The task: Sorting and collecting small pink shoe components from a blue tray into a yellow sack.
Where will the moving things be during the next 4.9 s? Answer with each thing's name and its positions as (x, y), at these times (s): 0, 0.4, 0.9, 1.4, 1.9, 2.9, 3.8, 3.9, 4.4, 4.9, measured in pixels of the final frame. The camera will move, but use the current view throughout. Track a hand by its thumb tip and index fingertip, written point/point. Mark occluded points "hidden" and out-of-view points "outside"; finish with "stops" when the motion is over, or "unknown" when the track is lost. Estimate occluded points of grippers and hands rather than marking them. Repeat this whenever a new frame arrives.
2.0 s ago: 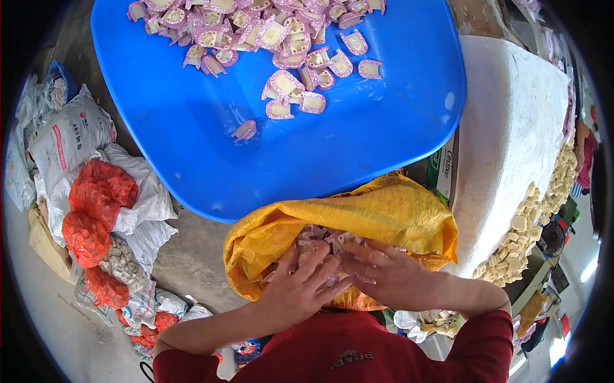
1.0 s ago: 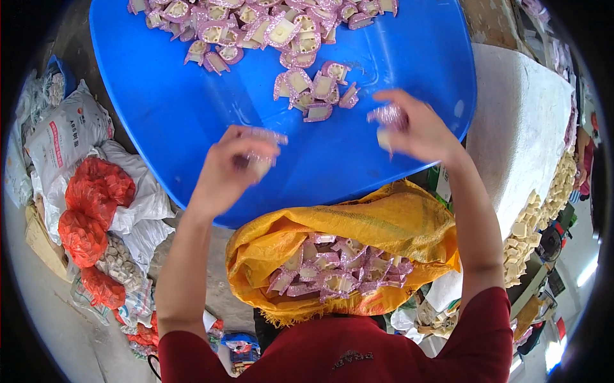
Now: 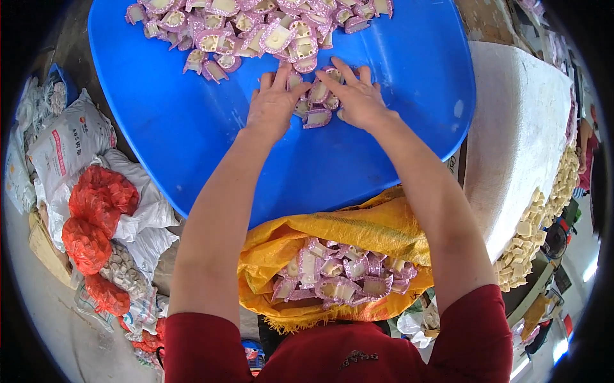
handful of pink shoe components: (291, 84) (256, 132) hidden hidden hidden hidden hidden hidden hidden hidden
handful of pink shoe components: (334, 81) (386, 111) hidden hidden hidden hidden hidden hidden hidden hidden
handful of pink shoe components: hidden (262, 81) (262, 81) (257, 78) (271, 165) hidden hidden hidden hidden hidden
handful of pink shoe components: hidden (327, 91) (327, 91) (323, 91) (379, 138) hidden hidden hidden hidden hidden
handful of pink shoe components: hidden (312, 114) (312, 114) (312, 114) (312, 114) (290, 122) hidden hidden hidden hidden
handful of pink shoe components: hidden hidden hidden hidden hidden hidden (211, 61) (211, 61) (209, 61) (256, 123)
left hand: (280, 107)/(306, 84) (271, 148)/(268, 108) (314, 309)/(342, 293) (265, 112)/(278, 83) (279, 189)/(283, 146) (250, 85)/(218, 65) (324, 306)/(344, 295) (323, 305)/(348, 296) (224, 74)/(215, 46) (256, 128)/(262, 113)
right hand: (351, 107)/(322, 76) (383, 134)/(375, 100) (374, 307)/(356, 295) (354, 103)/(319, 87) (379, 161)/(369, 121) (302, 128)/(291, 102) (367, 300)/(359, 272) (371, 302)/(364, 271) (327, 63)/(330, 15) (347, 111)/(333, 79)

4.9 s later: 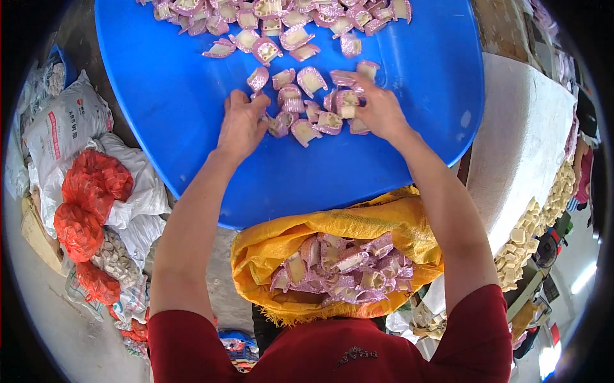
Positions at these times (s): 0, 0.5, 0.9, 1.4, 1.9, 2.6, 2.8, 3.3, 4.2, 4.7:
handful of pink shoe components: (261, 113) (250, 149) (262, 154) hidden hidden hidden hidden hidden hidden hidden
handful of pink shoe components: (353, 103) (387, 107) (386, 88) hidden hidden hidden hidden hidden hidden hidden
handful of pink shoe components: hidden hidden (284, 119) (284, 119) (277, 119) (321, 277) hidden hidden hidden hidden
handful of pink shoe components: hidden (360, 93) (360, 93) (360, 93) (348, 93) (361, 267) hidden hidden hidden hidden
handful of pink shoe components: hidden hidden hidden hidden hidden (282, 118) (282, 118) (287, 119) (327, 281) hidden
handful of pink shoe components: hidden hidden hidden hidden hidden (327, 100) (327, 100) (317, 102) (359, 271) hidden
left hand: (259, 118)/(267, 102) (253, 151)/(260, 129) (273, 166)/(277, 147) (321, 302)/(335, 293) (276, 133)/(289, 104) (320, 300)/(333, 278) (321, 310)/(337, 290) (302, 133)/(288, 108) (327, 288)/(334, 278) (308, 283)/(321, 265)
right hand: (354, 107)/(342, 73) (385, 110)/(375, 93) (384, 98)/(386, 66) (382, 294)/(351, 280) (351, 101)/(349, 77) (366, 301)/(344, 286) (365, 304)/(345, 283) (326, 114)/(322, 71) (371, 288)/(358, 276) (359, 277)/(346, 263)

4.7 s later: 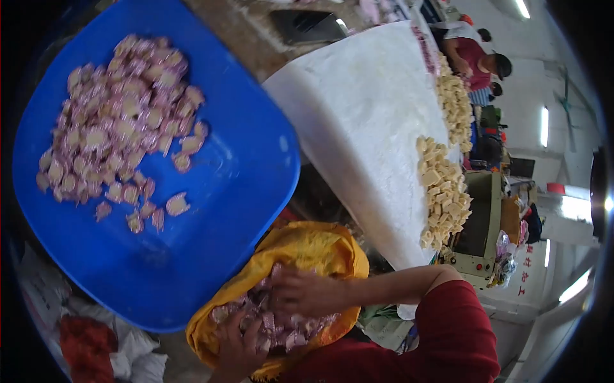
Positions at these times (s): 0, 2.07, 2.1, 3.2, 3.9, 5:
yellow woven sack: (278, 295) (273, 295) (272, 294) (342, 356) (268, 292) (280, 290)
left hand: (261, 339)/(257, 322) (206, 330)/(191, 322) (208, 329)/(195, 321) outside (274, 361)/(268, 344) (319, 350)/(315, 313)
right hand: (297, 314)/(275, 310) (341, 263)/(354, 242) (338, 262)/(350, 243) (435, 252)/(439, 240) (326, 287)/(314, 278) (349, 288)/(345, 269)

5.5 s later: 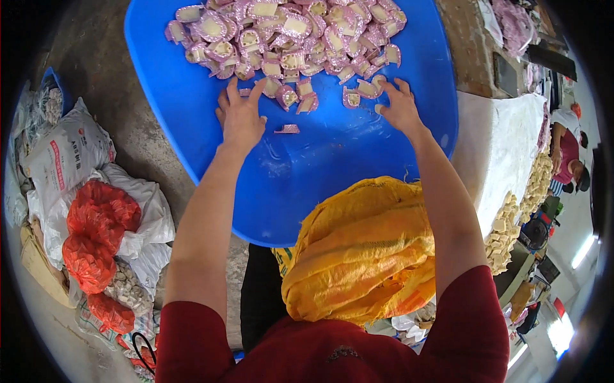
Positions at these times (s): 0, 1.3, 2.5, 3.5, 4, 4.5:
handful of pink shoe components: hidden (381, 67) (386, 68) (437, 277) hidden hidden
left hand: (263, 117)/(266, 82) (296, 162)/(298, 133) (308, 118)/(304, 89) (374, 294)/(382, 279) (269, 89)/(249, 46) (265, 109)/(269, 84)
right hand: (378, 108)/(378, 82) (330, 130)/(326, 96) (386, 91)/(393, 63) (449, 299)/(430, 289) (386, 139)/(387, 95) (335, 96)/(342, 65)

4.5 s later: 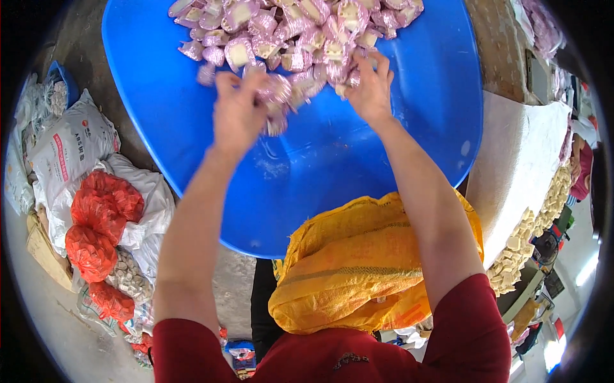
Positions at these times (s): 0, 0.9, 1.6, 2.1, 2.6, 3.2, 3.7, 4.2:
handful of pink shoe components: (271, 96) (287, 136) hidden hidden hidden hidden hidden hidden
handful of pink shoe components: (351, 77) (360, 119) hidden hidden hidden hidden hidden hidden
handful of pink shoe components: hidden hidden (275, 149) (270, 142) (385, 341) hidden hidden hidden
handful of pink shoe components: hidden hidden (348, 152) (342, 146) (426, 324) hidden hidden hidden
handful of pink shoe components: hidden hidden hidden hidden (268, 155) (264, 133) (360, 288) hidden
handful of pink shoe components: hidden hidden hidden hidden (348, 139) (338, 122) (458, 254) hidden
handful of pink shoe components: hidden hidden hidden hidden hidden hidden (315, 173) (291, 150)
left hand: (262, 103)/(266, 75) (295, 138)/(291, 120) (319, 210)/(337, 186) (270, 155)/(268, 127) (372, 362)/(406, 332) (261, 155)/(275, 124) (337, 298)/(348, 266) (279, 176)/(297, 144)
right hand: (345, 88)/(353, 53) (365, 124)/(365, 107) (410, 220)/(402, 189) (356, 149)/(338, 126) (429, 320)/(414, 307) (341, 143)/(324, 112) (459, 242)/(425, 216) (390, 158)/(373, 124)

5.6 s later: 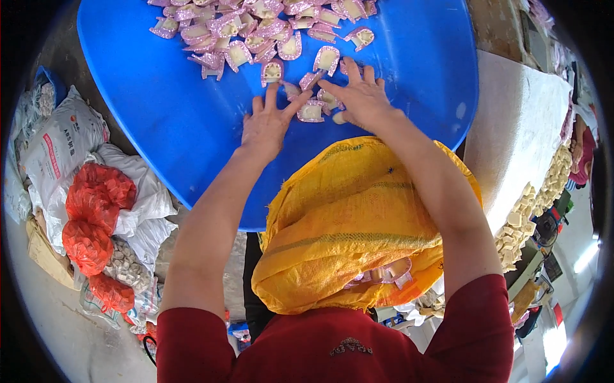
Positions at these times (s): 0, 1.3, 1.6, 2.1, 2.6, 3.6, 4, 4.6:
handful of pink shoe components: hidden (268, 71) (291, 88) (275, 182) (331, 306) hidden hidden hidden
pink shoe component: (361, 38) (355, 38) (357, 66) hidden hidden hidden hidden hidden
pink shoe component: hidden hidden (246, 84) (246, 84) (309, 148) hidden hidden hidden
handful of pink shoe components: hidden hidden hidden hidden (278, 125) (293, 122) (416, 284) hidden
handful of pink shoe components: hidden hidden hidden hidden hidden (247, 73) (365, 311) hidden
left hand: (276, 130)/(302, 96) (302, 97)/(286, 74) (295, 100)/(291, 86) (285, 193)/(281, 182) (323, 335)/(333, 322) (256, 88)/(251, 74) (352, 338)/(376, 322) (246, 84)/(248, 49)
right hand: (343, 114)/(324, 89) (329, 69)/(337, 46) (355, 69)/(362, 64) (279, 114)/(261, 104) (329, 166)/(306, 143) (305, 127)/(293, 115) (429, 295)/(402, 282) (317, 47)/(319, 15)

